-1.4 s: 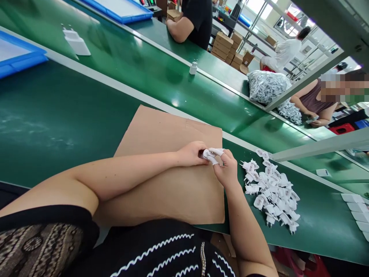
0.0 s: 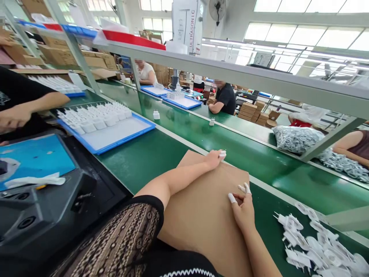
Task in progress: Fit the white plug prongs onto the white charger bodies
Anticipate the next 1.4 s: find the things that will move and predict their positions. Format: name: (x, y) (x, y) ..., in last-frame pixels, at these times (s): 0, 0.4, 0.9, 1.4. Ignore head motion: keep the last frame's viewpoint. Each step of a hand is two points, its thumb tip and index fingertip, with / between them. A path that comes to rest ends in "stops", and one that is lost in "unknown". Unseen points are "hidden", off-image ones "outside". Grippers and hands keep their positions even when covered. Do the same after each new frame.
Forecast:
white charger body: (221, 155) (209, 143) (205, 141) hidden
white plug prong cap: (223, 152) (210, 140) (206, 137) hidden
left hand: (223, 157)/(223, 152) (210, 146)/(206, 138) (240, 195)/(244, 185) (232, 199)/(235, 193)
right hand: (231, 194)/(243, 183) (232, 194)/(239, 184) (233, 199)/(236, 185) (230, 208)/(237, 196)

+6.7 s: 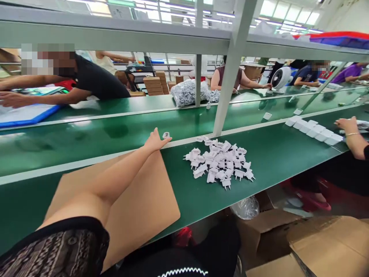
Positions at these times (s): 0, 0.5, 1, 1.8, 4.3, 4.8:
white charger body: (166, 135) hidden hidden hidden (172, 153) (172, 153)
large cardboard box: (329, 250) outside outside stops

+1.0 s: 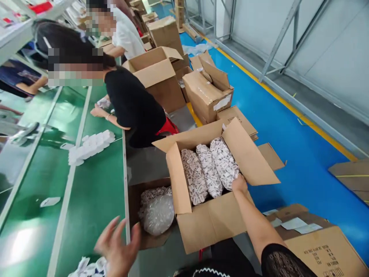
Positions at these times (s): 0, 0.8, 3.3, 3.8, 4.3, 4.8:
clear bag of white plug prongs: (225, 163) (223, 164) (176, 221) (106, 235) outside (64, 211)
left hand: (144, 214)/(138, 207) (217, 142)/(215, 143) (173, 164)/(177, 173) (104, 174)/(93, 192) unknown
right hand: (239, 179)/(237, 176) (236, 183)/(234, 180) (242, 194)/(241, 188) unknown

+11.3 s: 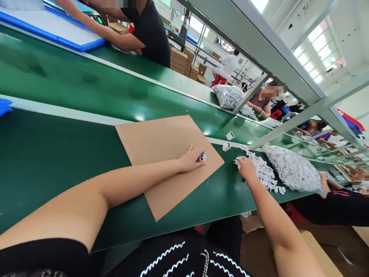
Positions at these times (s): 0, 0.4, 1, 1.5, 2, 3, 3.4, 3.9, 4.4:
brown cardboard sheet: (170, 162) (170, 181) (179, 182) stops
white charger body: (202, 157) (203, 192) (206, 155) (206, 154) (208, 156) stops
white plug prong cap: (238, 162) (242, 160) (221, 152) (217, 151) (219, 152) (220, 153) (218, 155) (214, 155) (211, 156)
left hand: (205, 163)/(205, 155) (202, 202)/(207, 187) (204, 163)/(206, 150) (208, 164)/(202, 153) (207, 163)/(207, 153) (207, 166)/(211, 159) (208, 166)/(210, 159) (208, 166)/(209, 162) (207, 164)/(206, 164)
right hand: (241, 166)/(236, 160) (239, 164)/(237, 162) (216, 151)/(215, 149) (213, 152)/(212, 152) (215, 152)/(214, 151) (216, 154)/(216, 150) (215, 154)/(215, 149) (215, 157)/(212, 155) (213, 158)/(209, 161)

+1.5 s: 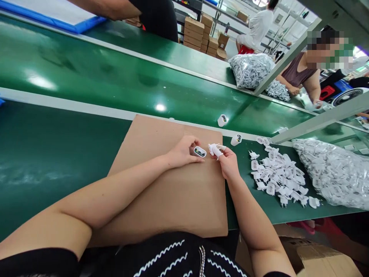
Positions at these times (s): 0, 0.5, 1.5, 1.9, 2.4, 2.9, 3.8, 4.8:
white charger body: (199, 152) (199, 157) (197, 159) (194, 160) (191, 159) (189, 160) (191, 114) (96, 91)
white plug prong cap: (214, 149) (214, 154) (202, 157) (186, 162) (184, 160) (182, 161) (192, 109) (89, 82)
white charger body: (222, 121) (222, 121) (222, 121) (222, 121) (222, 121) (222, 121) (222, 121) (208, 158)
left hand: (205, 162)/(200, 148) (202, 163)/(206, 149) (203, 165)/(210, 156) (204, 166)/(210, 157) (205, 165)/(207, 160) (205, 163)/(203, 162) (194, 117)/(191, 116) (204, 153)/(207, 139)
right hand: (212, 149)/(213, 147) (213, 148)/(215, 147) (214, 151)/(216, 146) (212, 152)/(214, 145) (213, 156)/(209, 152) (212, 157)/(205, 160) (250, 146)/(255, 141) (223, 151)/(219, 148)

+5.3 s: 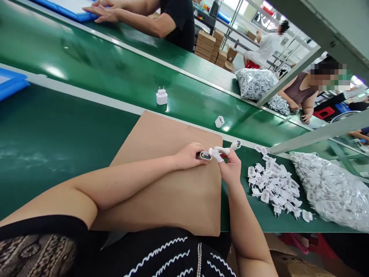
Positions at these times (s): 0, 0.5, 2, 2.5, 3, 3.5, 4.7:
white charger body: (205, 155) (202, 154) (172, 102) stops
white plug prong cap: (215, 153) (205, 153) (173, 95) stops
white charger body: (220, 122) (220, 122) (191, 111) (201, 156) (202, 156) (200, 156) (186, 108)
white plug prong cap: hidden hidden (257, 156) (220, 162) (216, 157) (209, 155) (187, 104)
left hand: (208, 163)/(206, 158) (209, 162)/(204, 160) (194, 118)/(194, 108) (206, 165)/(200, 156) (206, 164)/(203, 157) (204, 163)/(203, 159) (190, 113)/(186, 109)
right hand: (214, 154)/(214, 149) (215, 159)/(208, 158) (250, 160)/(255, 151) (216, 163)/(220, 155) (215, 155)/(216, 149) (211, 155)/(210, 150) (248, 165)/(251, 160)

